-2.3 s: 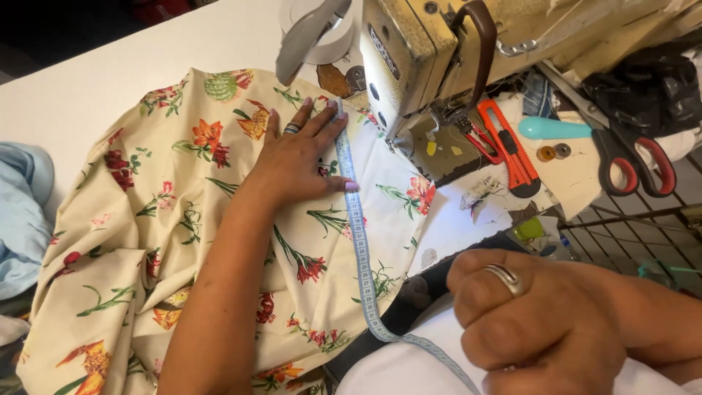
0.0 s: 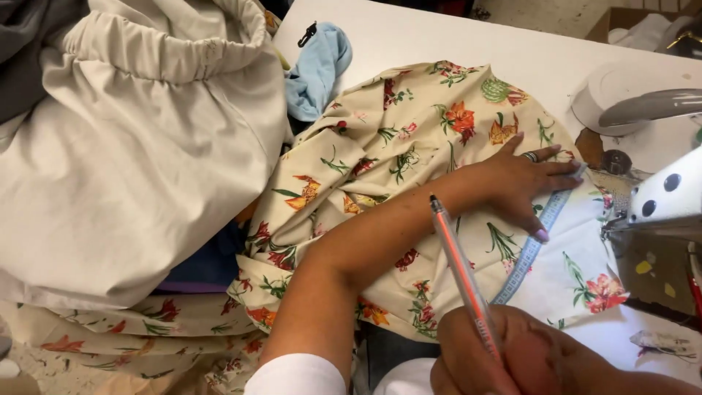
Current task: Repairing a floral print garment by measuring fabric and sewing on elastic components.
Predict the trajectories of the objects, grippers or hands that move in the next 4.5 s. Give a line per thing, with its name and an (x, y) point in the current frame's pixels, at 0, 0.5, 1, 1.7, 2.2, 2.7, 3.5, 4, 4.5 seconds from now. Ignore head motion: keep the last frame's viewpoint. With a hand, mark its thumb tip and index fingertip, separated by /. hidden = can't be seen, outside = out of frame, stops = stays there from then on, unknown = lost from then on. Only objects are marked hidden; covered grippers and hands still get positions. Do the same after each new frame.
orange striped ballpoint pen: hidden hidden (509, 351) outside outside (655, 171) (658, 173) (631, 172) (639, 342)
light blue measuring tape: (530, 250) (524, 265) (510, 284) (508, 289) (514, 284) (514, 276) (512, 278) (512, 281) (507, 287)
left hand: (552, 241)/(578, 184) (544, 245)/(582, 187) (534, 247)/(580, 188) (539, 253)/(582, 185) (543, 249)/(580, 184) (536, 250)/(574, 184) stops

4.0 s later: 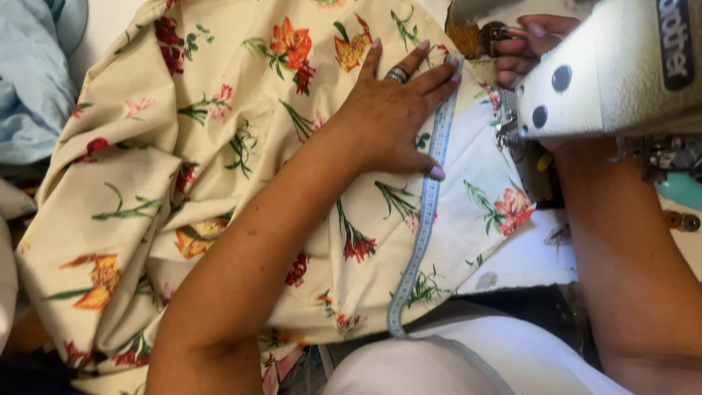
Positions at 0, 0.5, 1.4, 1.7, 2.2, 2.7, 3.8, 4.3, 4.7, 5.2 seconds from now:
orange striped ballpoint pen: (518, 33) (560, 249) (445, 180) (443, 189) (436, 180) (437, 174) (502, 340) (538, 341) (640, 211) (672, 154)
light blue measuring tape: (427, 219) (425, 219) (422, 218) (420, 220) (408, 217) (410, 220) (422, 220) (405, 214) (397, 220) (371, 338)
right hand: (531, 33)/(527, 25) (527, 225)/(522, 211) (439, 146)/(451, 141) (438, 153)/(444, 142) (435, 139)/(449, 138) (432, 137)/(449, 136) (414, 314)/(429, 314) (442, 339)/(466, 340) (637, 241)/(650, 234) (670, 173)/(683, 150)

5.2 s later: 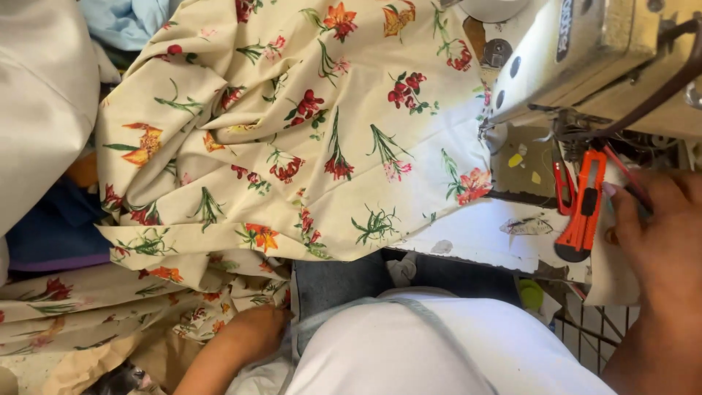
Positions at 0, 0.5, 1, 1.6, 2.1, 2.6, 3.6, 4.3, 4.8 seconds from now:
light blue measuring tape: (340, 309) (480, 304) stops
roll of white elastic: (494, 8) (494, 8) (494, 8) outside outside (392, 144) (426, 147) (411, 138) (401, 132)
left hand: (280, 334)/(292, 322) (454, 209)/(459, 145) (459, 17)/outside (542, 13)/outside outside (410, 146)/(362, 105) (433, 183)/(395, 103) (409, 189)/(365, 105) (357, 198)/(338, 158)
right hand: (618, 188)/(633, 171) (480, 224)/(480, 211) (490, 217)/(496, 210) (494, 219)/(503, 212) (492, 221)/(499, 216) (441, 198)/(449, 187) (555, 223)/(550, 219) outside unknown

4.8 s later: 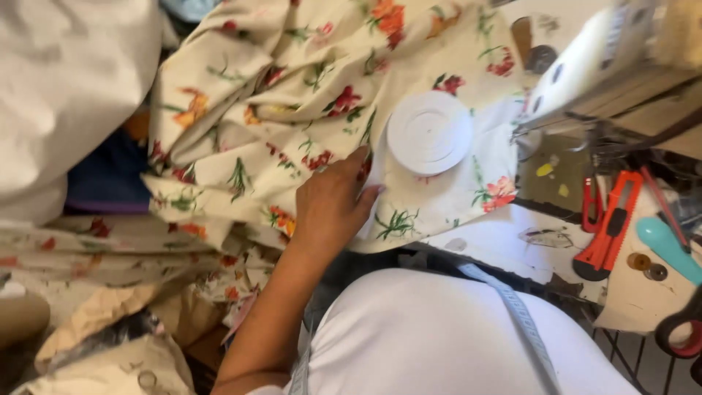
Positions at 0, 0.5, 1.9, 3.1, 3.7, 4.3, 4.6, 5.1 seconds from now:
light blue measuring tape: (520, 318) (520, 318) (520, 318) (438, 295) (414, 260) (297, 199) (285, 193) (225, 84)
roll of white elastic: (429, 132) (425, 139) (438, 172) (377, 168) (354, 162) (331, 143) (327, 139) (359, 153)
left hand: (377, 190)/(365, 150) (312, 156)/(334, 140) outside (315, 316)/(320, 310) (195, 220)/(186, 203) (218, 203)/(201, 183) (205, 194)/(188, 176) (111, 50)/(73, 24)

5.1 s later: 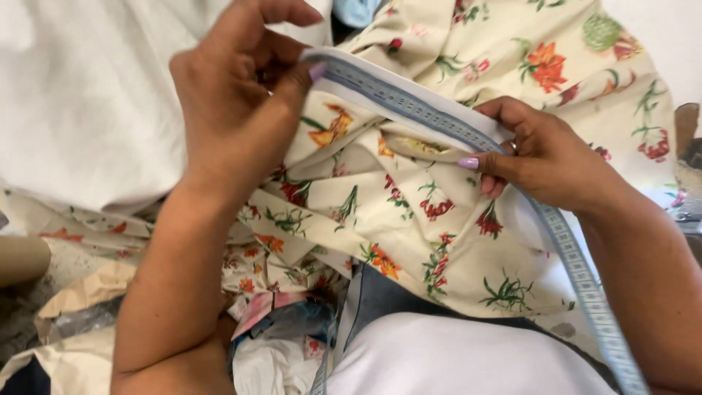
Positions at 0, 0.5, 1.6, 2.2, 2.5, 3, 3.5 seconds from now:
light blue measuring tape: (450, 126) (524, 65) (522, 88) (570, 154) (572, 159) (593, 321) (593, 321)
roll of white elastic: (548, 225) (555, 211) (557, 202) (568, 196) (566, 199) (576, 218) (586, 230)
left hand: (322, 54)/(313, 23) outside outside (543, 141)/(542, 154) (547, 140)/(553, 154) (636, 167)/(626, 168) (699, 227)/outside
right hand: (470, 162)/(464, 130) (535, 164)/(533, 132) (566, 171)/(547, 164) (568, 165)/(547, 169) (560, 180)/(574, 152) (662, 207)/(663, 199) (660, 222)/(649, 223)

